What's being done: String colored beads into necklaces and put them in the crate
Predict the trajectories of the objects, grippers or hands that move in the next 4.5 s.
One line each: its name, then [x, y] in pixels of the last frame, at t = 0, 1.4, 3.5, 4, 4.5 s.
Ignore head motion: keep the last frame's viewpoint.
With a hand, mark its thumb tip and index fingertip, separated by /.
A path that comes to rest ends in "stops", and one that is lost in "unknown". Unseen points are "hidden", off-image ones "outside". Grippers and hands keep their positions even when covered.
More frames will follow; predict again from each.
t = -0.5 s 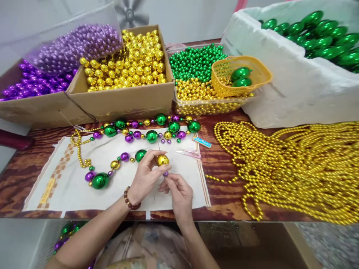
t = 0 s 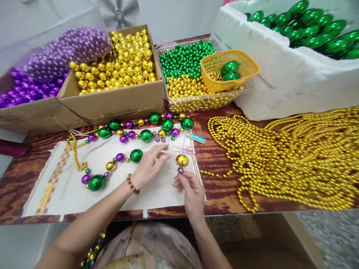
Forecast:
long threaded beading needle: [183, 151] [159, 163] hidden [158, 155] [159, 158]
small lilac bead: [181, 170] [168, 184] hidden [164, 177] [169, 184]
medium gold bead: [182, 160] [163, 172] hidden [162, 168] [165, 173]
small green bead: hidden [146, 144] hidden [159, 160] [161, 164]
medium purple bead: hidden hidden hidden [127, 133] [146, 138]
left hand: [170, 155]/[171, 146] [146, 139]/[149, 140] [58, 93]/[53, 90] [122, 129]/[129, 125] [142, 137]/[146, 132]
right hand: [178, 174]/[177, 176] [171, 190]/[170, 195] unknown

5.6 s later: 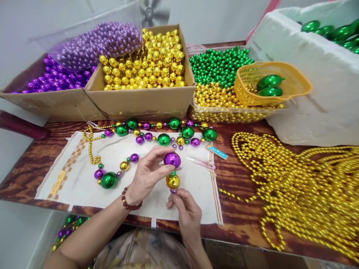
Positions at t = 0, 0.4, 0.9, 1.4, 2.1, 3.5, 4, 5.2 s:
long threaded beading needle: hidden hidden [166, 160] [164, 160] [162, 158] [218, 174] [235, 179] outside
small lilac bead: [173, 191] [174, 191] [166, 188] [170, 188] [166, 184] [184, 193] stops
medium gold bead: [173, 181] [173, 182] [166, 176] [171, 180] [165, 174] [189, 183] [197, 180] hidden
small green bead: [173, 173] [173, 175] [166, 166] [171, 173] [163, 164] [199, 179] [210, 180] hidden
medium purple bead: [172, 161] [172, 161] [163, 150] [167, 159] [158, 148] [213, 177] [226, 180] [178, 181]
left hand: [173, 167]/[175, 151] [174, 168]/[173, 151] [164, 150]/[165, 142] [169, 164]/[167, 148] [160, 146]/[161, 140] [219, 175]/[220, 175] [234, 179]/[230, 183] [177, 185]/[181, 180]
right hand: [175, 195]/[171, 197] [172, 192]/[170, 195] [167, 191]/[166, 194] [170, 191]/[167, 194] [167, 189]/[165, 192] [224, 171]/[221, 171] [244, 177]/[241, 176] outside

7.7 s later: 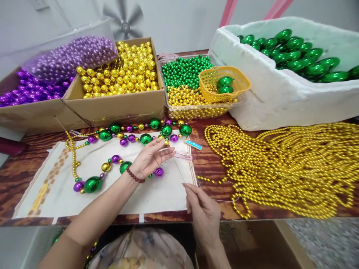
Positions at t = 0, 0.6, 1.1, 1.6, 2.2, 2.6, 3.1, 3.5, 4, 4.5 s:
long threaded beading needle: [181, 176] [180, 175] [182, 163] [191, 168] [186, 169] [193, 166] [200, 147] [192, 150] [163, 165] [160, 165]
small gold bead: [161, 138] [171, 148] [182, 174] [192, 181] [189, 181] [193, 179] [192, 165] [193, 160] [167, 180] [164, 180]
large green bead: [225, 90] [225, 90] [225, 90] [225, 90] [229, 89] [215, 98] [181, 170] [180, 174] [150, 138] [149, 138]
left hand: [167, 142]/[164, 141] [173, 148]/[170, 144] [182, 175]/[183, 169] [204, 111]/[207, 111] [242, 85]/[232, 85] [223, 90]/[220, 91] [183, 183]/[186, 167] [184, 183]/[184, 164] [143, 128]/[150, 131] [140, 126]/[149, 130]
right hand: [188, 189]/[181, 186] [185, 188]/[178, 184] [184, 182]/[182, 179] [193, 185]/[187, 185] [193, 186]/[182, 187] [195, 186]/[189, 185] [191, 171]/[188, 171] [190, 164]/[187, 164] [169, 187]/[165, 186] [167, 188]/[162, 186]

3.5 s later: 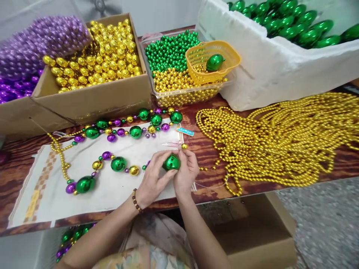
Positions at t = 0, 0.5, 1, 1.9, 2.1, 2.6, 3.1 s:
long threaded beading needle: [182, 137] [154, 156] [151, 157] [154, 157] [159, 166] [157, 131] [199, 140]
small gold bead: [184, 147] [161, 170] [159, 171] [159, 165] [160, 163] [163, 157] hidden
large green bead: [172, 163] [137, 130] [136, 130] [141, 140] [148, 148] [158, 146] [177, 153]
left hand: [175, 171]/[175, 152] [127, 119]/[135, 123] [124, 119]/[134, 121] [133, 136]/[141, 127] [142, 145]/[147, 134] [158, 131]/[161, 135] [190, 146]/[188, 150]
right hand: [181, 151]/[179, 152] [162, 177]/[158, 176] [160, 178]/[155, 177] [159, 170]/[155, 171] [159, 167]/[156, 169] [162, 159]/[168, 152] [205, 130]/[205, 133]

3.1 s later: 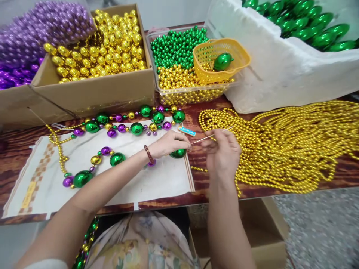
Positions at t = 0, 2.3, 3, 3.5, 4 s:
long threaded beading needle: [202, 140] hidden [200, 152] [201, 146] [189, 154]
large green bead: [178, 152] [177, 170] stops
left hand: [192, 146]/[190, 150] [184, 127]/[181, 125] [157, 134]/[156, 138] [158, 136]/[159, 139] [165, 127]/[168, 125]
right hand: [210, 130]/[209, 134] [324, 192]/[322, 184] [201, 173]/[194, 172] [202, 164]/[197, 160] [197, 167]/[191, 164]

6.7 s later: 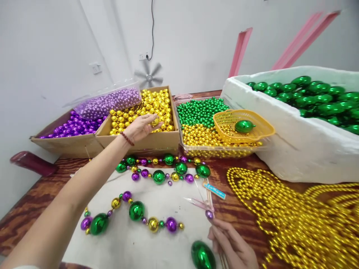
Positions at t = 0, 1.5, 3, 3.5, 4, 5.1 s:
long threaded beading needle: [204, 201] [199, 217] [211, 204] [225, 216] [228, 213] [215, 207]
small lilac bead: [209, 214] [206, 231] [221, 234] [235, 247] [237, 246] [223, 240]
medium gold bead: [155, 121] [185, 182] [216, 220] [231, 234] [234, 233] [219, 225]
left hand: [158, 115]/[157, 117] [182, 176]/[184, 177] [205, 118]/[208, 121] [210, 120]/[205, 116] [210, 106]/[208, 104] [185, 194]/[185, 184]
right hand: [216, 226]/[210, 223] [213, 247]/[207, 242] [224, 238]/[220, 246] [237, 250]/[232, 254] [239, 250]/[234, 255] [224, 247]/[223, 251]

